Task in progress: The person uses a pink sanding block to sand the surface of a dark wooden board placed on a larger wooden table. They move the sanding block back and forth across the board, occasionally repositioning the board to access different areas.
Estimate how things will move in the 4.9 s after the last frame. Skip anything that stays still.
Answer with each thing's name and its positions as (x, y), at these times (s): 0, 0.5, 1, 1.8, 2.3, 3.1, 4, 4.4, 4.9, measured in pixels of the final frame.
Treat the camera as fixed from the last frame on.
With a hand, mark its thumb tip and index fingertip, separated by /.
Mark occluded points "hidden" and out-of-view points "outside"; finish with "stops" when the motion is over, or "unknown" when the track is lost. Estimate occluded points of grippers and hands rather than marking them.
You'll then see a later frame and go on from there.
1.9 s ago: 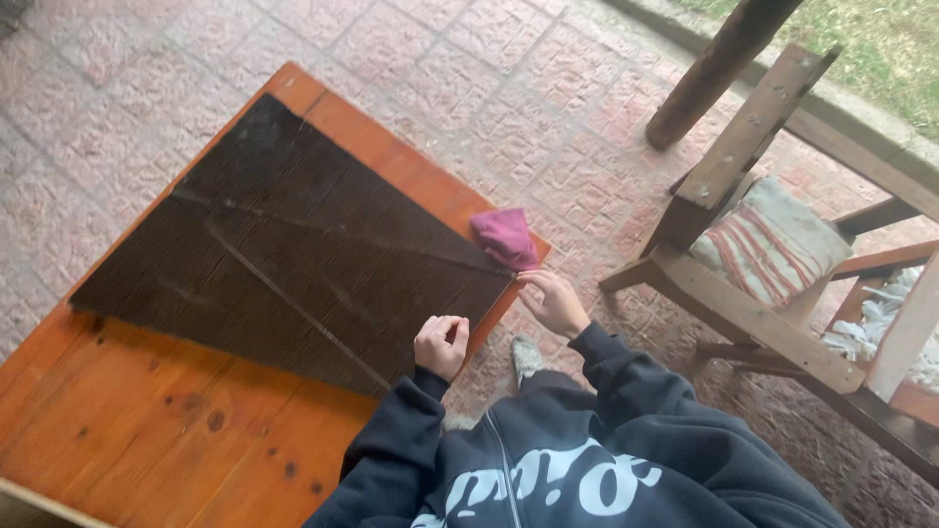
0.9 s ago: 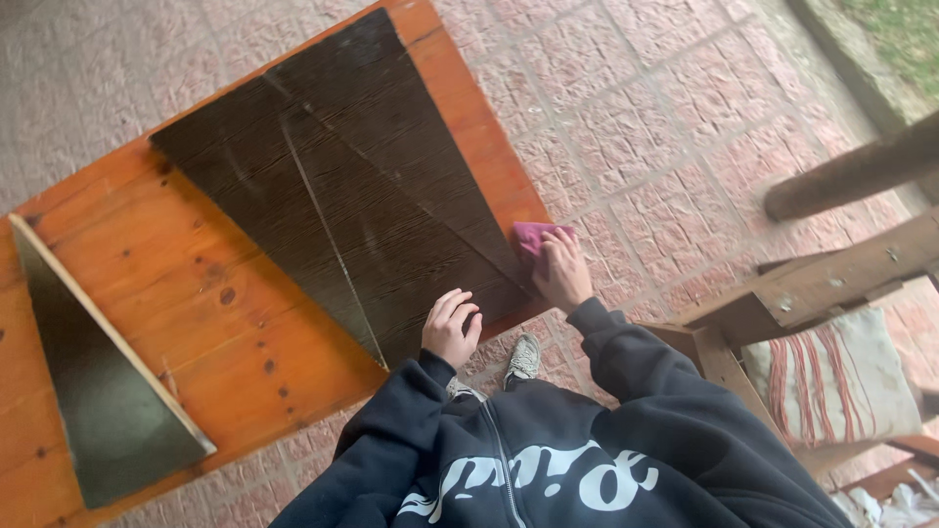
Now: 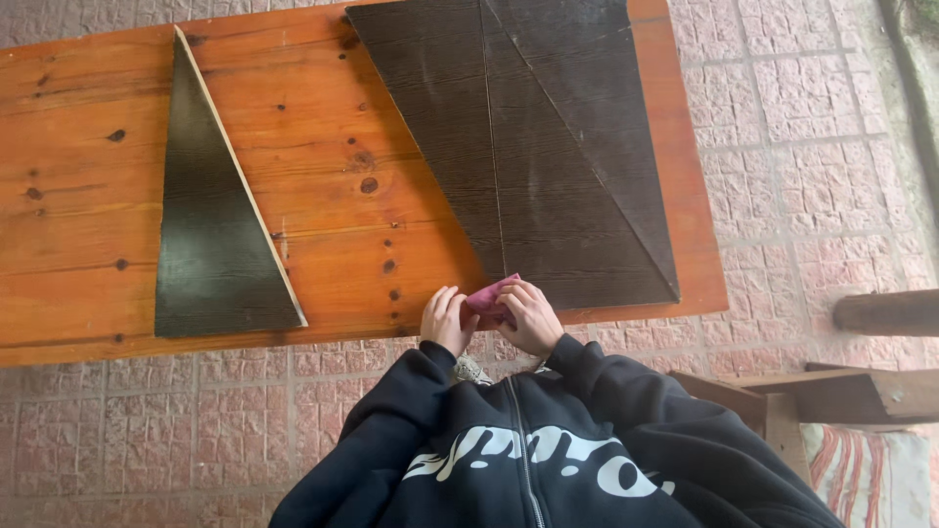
pink sanding block: (493, 299) (494, 293) (495, 299) (495, 280) (488, 268) (501, 268) (478, 234) (485, 226) (487, 225)
left hand: (476, 317)/(465, 298) (472, 326)/(463, 296) (493, 322)/(473, 286) (507, 323)/(494, 295) (504, 325)/(491, 292) (496, 330)/(488, 293) (491, 281)/(459, 248) (489, 281)/(463, 246) (480, 273)/(457, 235)
right hand: (503, 324)/(496, 303) (503, 319)/(496, 290) (515, 325)/(493, 300) (510, 307)/(491, 283) (494, 301)/(484, 269) (498, 290)/(496, 270) (479, 258)/(474, 236) (482, 250)/(479, 228) (481, 247)/(480, 225)

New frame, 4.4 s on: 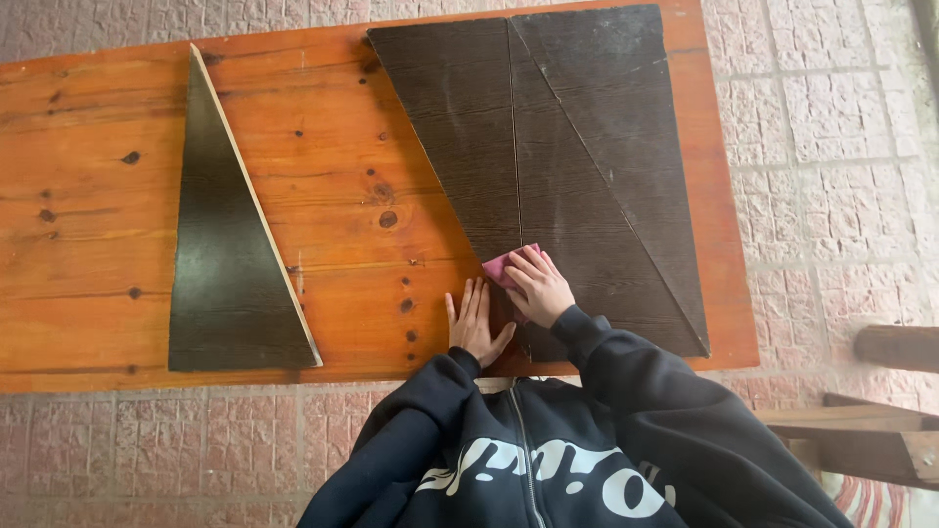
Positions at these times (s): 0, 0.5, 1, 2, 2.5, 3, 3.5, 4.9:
pink sanding block: (511, 267) (513, 268) (500, 271) (484, 259) (497, 246) (494, 261) (476, 246) (473, 245)
left hand: (514, 326)/(487, 286) (504, 316)/(480, 276) (500, 310)/(481, 278) stops
right hand: (506, 293)/(504, 270) (506, 290)/(506, 267) (498, 295)/(495, 272) (479, 282)/(477, 258) (489, 266)/(490, 242) (491, 282)/(490, 259) (472, 268)/(470, 244) (471, 264)/(468, 241)

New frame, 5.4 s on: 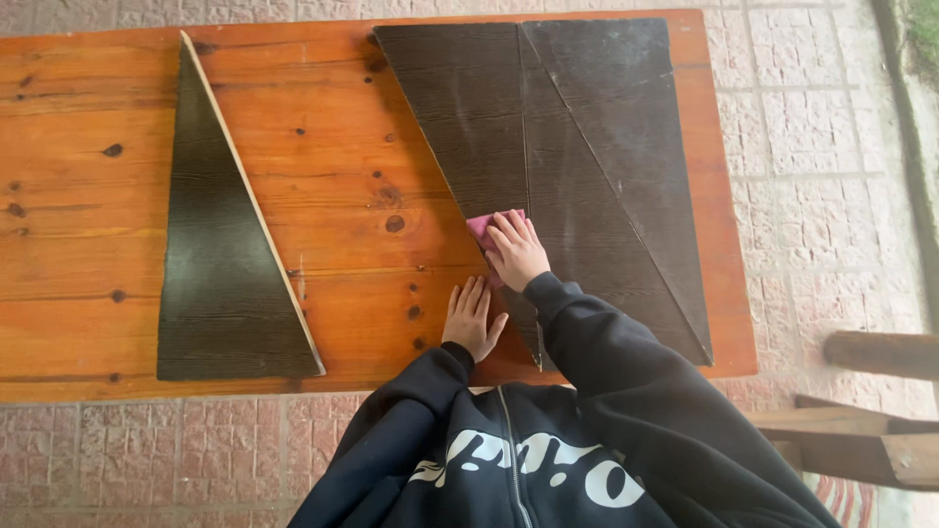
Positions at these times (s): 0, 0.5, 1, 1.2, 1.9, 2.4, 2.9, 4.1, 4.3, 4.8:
pink sanding block: (494, 230) (509, 234) (506, 246) (517, 236) (511, 222) (502, 227) (480, 212) (486, 189) (488, 206) (485, 180)
left hand: (510, 315)/(491, 286) (509, 316)/(492, 283) (496, 316)/(485, 280) (491, 319)/(486, 280) (500, 292)/(485, 270) (493, 254)/(466, 221) (490, 255)/(468, 224) (490, 250)/(468, 223) (484, 249)/(468, 228) (473, 212)/(455, 183)
right hand: (489, 253)/(489, 227) (504, 252)/(503, 230) (501, 267)/(500, 246) (508, 252)/(510, 231) (506, 246)/(507, 223) (499, 250)/(497, 227) (475, 235)/(474, 212) (477, 210)/(480, 186) (478, 226)/(481, 202) (480, 199)/(482, 175)

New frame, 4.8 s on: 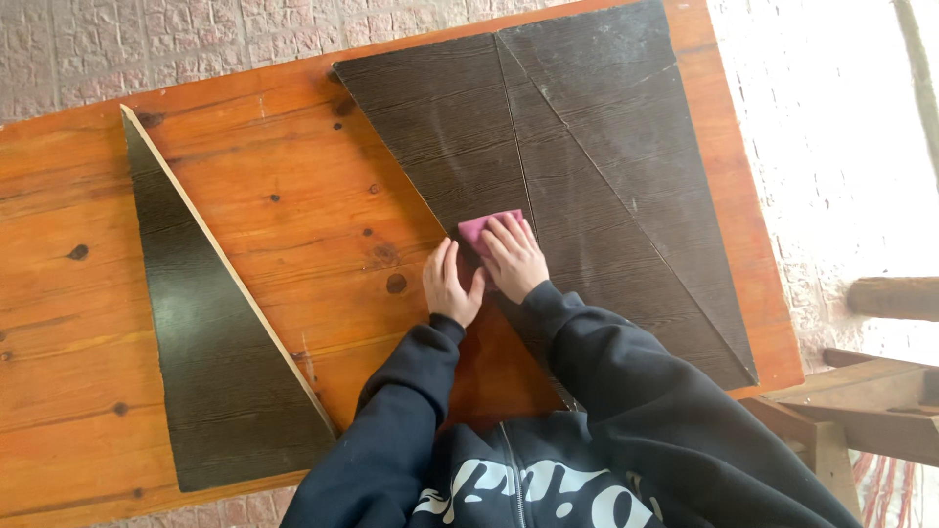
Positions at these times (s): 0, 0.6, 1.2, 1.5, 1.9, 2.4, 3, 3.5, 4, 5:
pink sanding block: (489, 233) (499, 207) (484, 198) (455, 220) (498, 181) (495, 199) (465, 194) (439, 184) (477, 188) (447, 193)
left hand: (481, 271)/(457, 244) (481, 263)/(447, 232) (479, 263)/(444, 230) (479, 264)/(444, 232) (480, 262)/(440, 230) (463, 233)/(426, 200) (459, 238)/(424, 201) (456, 235)/(423, 200) (440, 233)/(428, 211) (444, 225)/(428, 208)
right hand: (486, 253)/(484, 229) (489, 226)/(493, 203) (477, 219)/(475, 195) (454, 244)/(451, 221) (484, 199)/(487, 172) (485, 218)/(487, 192) (464, 218)/(460, 193) (442, 209)/(436, 187) (479, 212)/(471, 191) (447, 214)/(442, 191)

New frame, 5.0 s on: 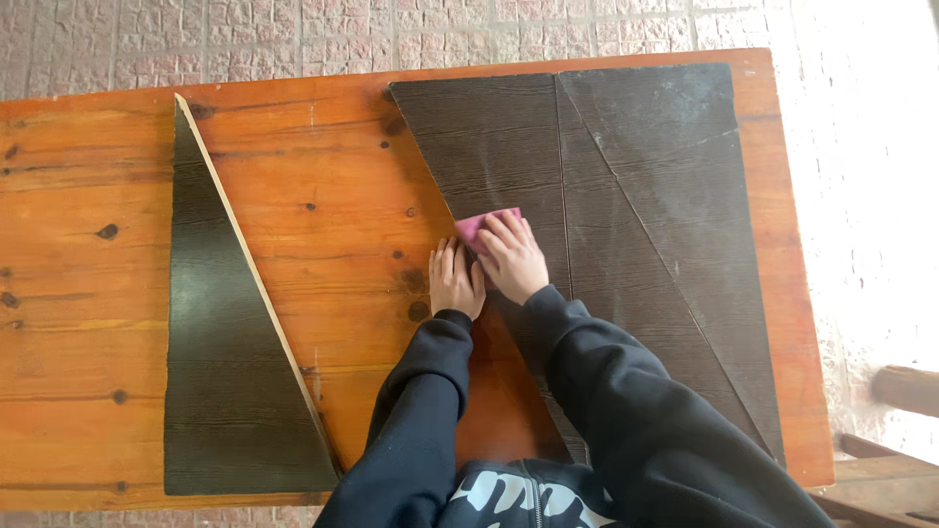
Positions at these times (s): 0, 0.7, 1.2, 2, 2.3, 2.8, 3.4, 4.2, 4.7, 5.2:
pink sanding block: (486, 232) (517, 221) (539, 198) (475, 202) (505, 186) (462, 198) (526, 181) (522, 159) (497, 144) (489, 144)
left hand: (477, 262)/(463, 243) (474, 251)/(454, 230) (476, 246)/(458, 228) (474, 246)/(453, 225) (473, 249)/(454, 225) (473, 249)/(452, 227) (466, 225)/(442, 195) (467, 221)/(443, 190) stops
right hand: (482, 253)/(480, 229) (510, 239)/(514, 215) (524, 216)/(531, 191) (474, 226)/(468, 200) (499, 210)/(493, 186) (463, 221)/(454, 200) (521, 201)/(518, 179) (509, 177)/(515, 153) (482, 164)/(485, 142) (475, 161)/(476, 141)

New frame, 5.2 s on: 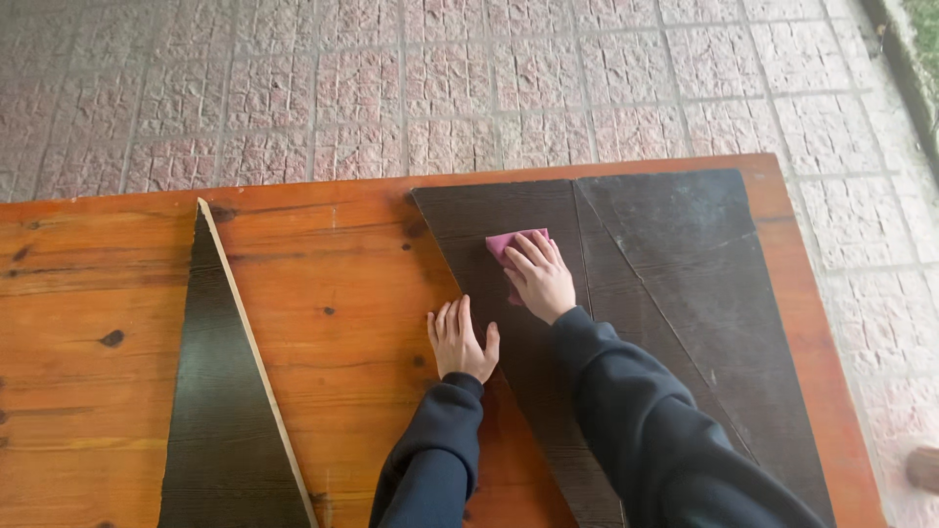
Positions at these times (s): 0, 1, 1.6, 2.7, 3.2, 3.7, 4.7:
pink sanding block: (515, 252) (465, 273) (552, 233) (547, 227) (540, 233) (480, 242) (418, 204)
left hand: (493, 327)/(466, 296) (489, 326)/(453, 294) (506, 337)/(482, 300) (503, 338)/(482, 301) (501, 337)/(480, 300) (494, 337)/(474, 303) (468, 315)/(454, 272)
right hand: (501, 269)/(503, 250) (459, 297)/(455, 275) (527, 252)/(542, 223) (527, 243)/(539, 218) (524, 244)/(532, 223) (471, 253)/(470, 232) (416, 222)/(410, 201)

